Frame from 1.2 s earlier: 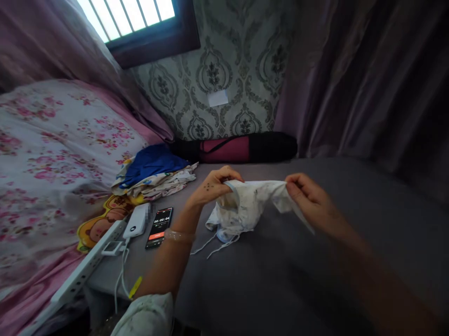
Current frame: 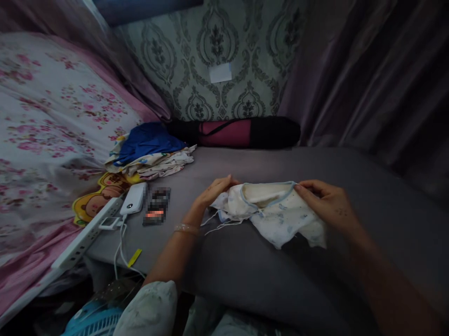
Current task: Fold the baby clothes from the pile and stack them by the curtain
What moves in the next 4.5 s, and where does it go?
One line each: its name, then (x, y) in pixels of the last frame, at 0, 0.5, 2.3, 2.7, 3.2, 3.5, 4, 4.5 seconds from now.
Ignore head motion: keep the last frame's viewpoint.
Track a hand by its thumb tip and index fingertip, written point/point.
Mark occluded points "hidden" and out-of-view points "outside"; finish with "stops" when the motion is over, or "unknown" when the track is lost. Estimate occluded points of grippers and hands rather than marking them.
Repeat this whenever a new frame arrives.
white baby shirt with blue trim: (272, 213) (280, 214) (275, 136) (272, 151) (293, 160) (271, 241) (256, 226) (252, 207)
left hand: (234, 177)/(241, 186) (251, 198)/(252, 192) (249, 95)/(243, 102) (253, 107)/(247, 115) (233, 119)/(233, 114) (233, 152)/(226, 163) (238, 182)/(234, 187) (236, 169)/(233, 173)
right hand: (296, 186)/(294, 188) (304, 189)/(304, 190) (331, 98)/(329, 103) (332, 97)/(328, 102) (362, 116)/(349, 116) (322, 157)/(314, 162) (273, 187)/(274, 190) (267, 173)/(268, 175)

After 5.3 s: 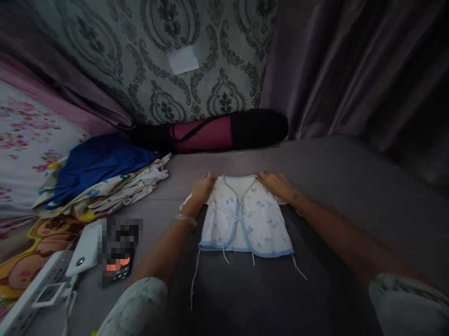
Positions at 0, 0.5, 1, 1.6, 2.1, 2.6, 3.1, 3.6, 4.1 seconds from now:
white baby shirt with blue trim: (242, 217) (250, 213) (245, 211) (243, 208) (243, 211) (248, 208) (249, 207) (239, 211) (243, 210)
left hand: (216, 180)/(213, 180) (252, 187)/(255, 182) (264, 192)/(260, 183) (264, 195)/(262, 184) (184, 197)/(180, 196) unknown
right hand: (257, 179)/(259, 180) (275, 170)/(279, 187) (307, 187)/(311, 189) (316, 186)/(315, 185) (281, 179)/(277, 176) (214, 193)/(215, 184) (211, 198)/(212, 186) (236, 206)/(234, 208) (247, 230)/(245, 224)

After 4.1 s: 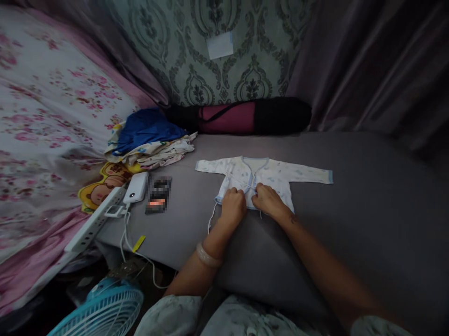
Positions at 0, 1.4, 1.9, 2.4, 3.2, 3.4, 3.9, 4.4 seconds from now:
left hand: (243, 197)/(242, 199) (223, 189)/(222, 192) (224, 190)/(222, 190) (223, 193)/(224, 188) (243, 199)/(240, 189) (248, 190)/(246, 191) (252, 193)/(249, 195) (249, 192)/(251, 188)
right hand: (257, 196)/(255, 193) (251, 169)/(252, 168) unknown

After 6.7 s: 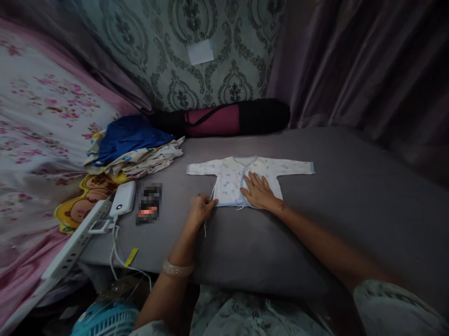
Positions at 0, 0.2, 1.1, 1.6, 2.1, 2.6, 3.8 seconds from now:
white baby shirt with blue trim: (244, 182) (246, 181) (255, 180) (247, 182) stops
left hand: (216, 200)/(210, 207) (211, 206)/(206, 211) (238, 173)/(236, 177) (242, 167)/(241, 170) (241, 171)/(240, 171) (249, 176)/(250, 169) (234, 182)/(223, 173)
right hand: (242, 190)/(245, 177) (241, 197)/(242, 184) (250, 189)/(249, 197) (251, 163)/(245, 162) (250, 165)/(245, 160) (252, 172)/(255, 164) (216, 164)/(219, 161)

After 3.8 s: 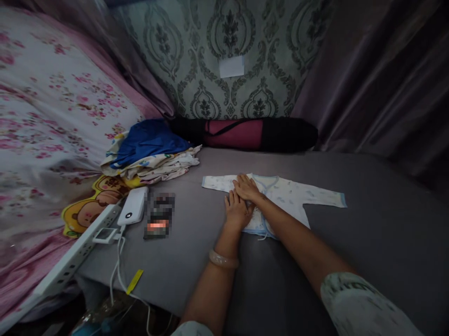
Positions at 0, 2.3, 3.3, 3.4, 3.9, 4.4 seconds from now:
white baby shirt with blue trim: (272, 205) (273, 207) (270, 208) (264, 207) stops
left hand: (254, 204)/(241, 192) (295, 198)/(292, 186) (228, 179)/(222, 175) (217, 178)/(210, 175) (208, 182)/(202, 182) (208, 177)/(206, 177)
right hand: (234, 181)/(237, 177) (339, 182)/(335, 179) (297, 174)/(288, 169) (302, 175)/(294, 167) (293, 185)/(284, 180) (270, 191)/(274, 182)

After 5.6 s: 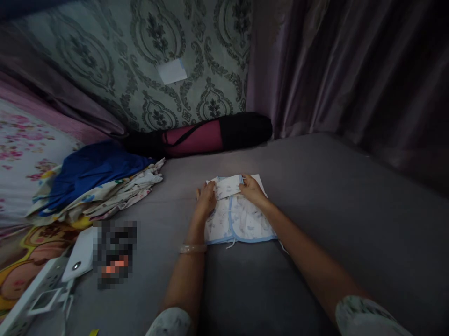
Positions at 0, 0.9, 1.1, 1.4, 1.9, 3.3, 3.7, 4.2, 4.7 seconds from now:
white baby shirt with blue trim: (237, 210) (234, 209) (234, 209) (234, 209) (234, 209) (237, 211) (235, 214) (236, 215) (242, 245)
left hand: (213, 192)/(216, 183) (221, 189)/(215, 180) (226, 186)/(222, 176) (227, 190)/(222, 182) (228, 190)/(223, 181) (206, 231)/(198, 217) (200, 249)/(208, 230) (204, 245)/(219, 237) (195, 294)/(216, 275)
right hand: (239, 186)/(235, 175) (237, 188)/(233, 177) (229, 192)/(227, 179) (230, 194)/(228, 184) (231, 193)/(230, 182) (276, 225)/(267, 213) (275, 237)/(262, 232) (280, 236)/(259, 235) (308, 277)/(279, 274)

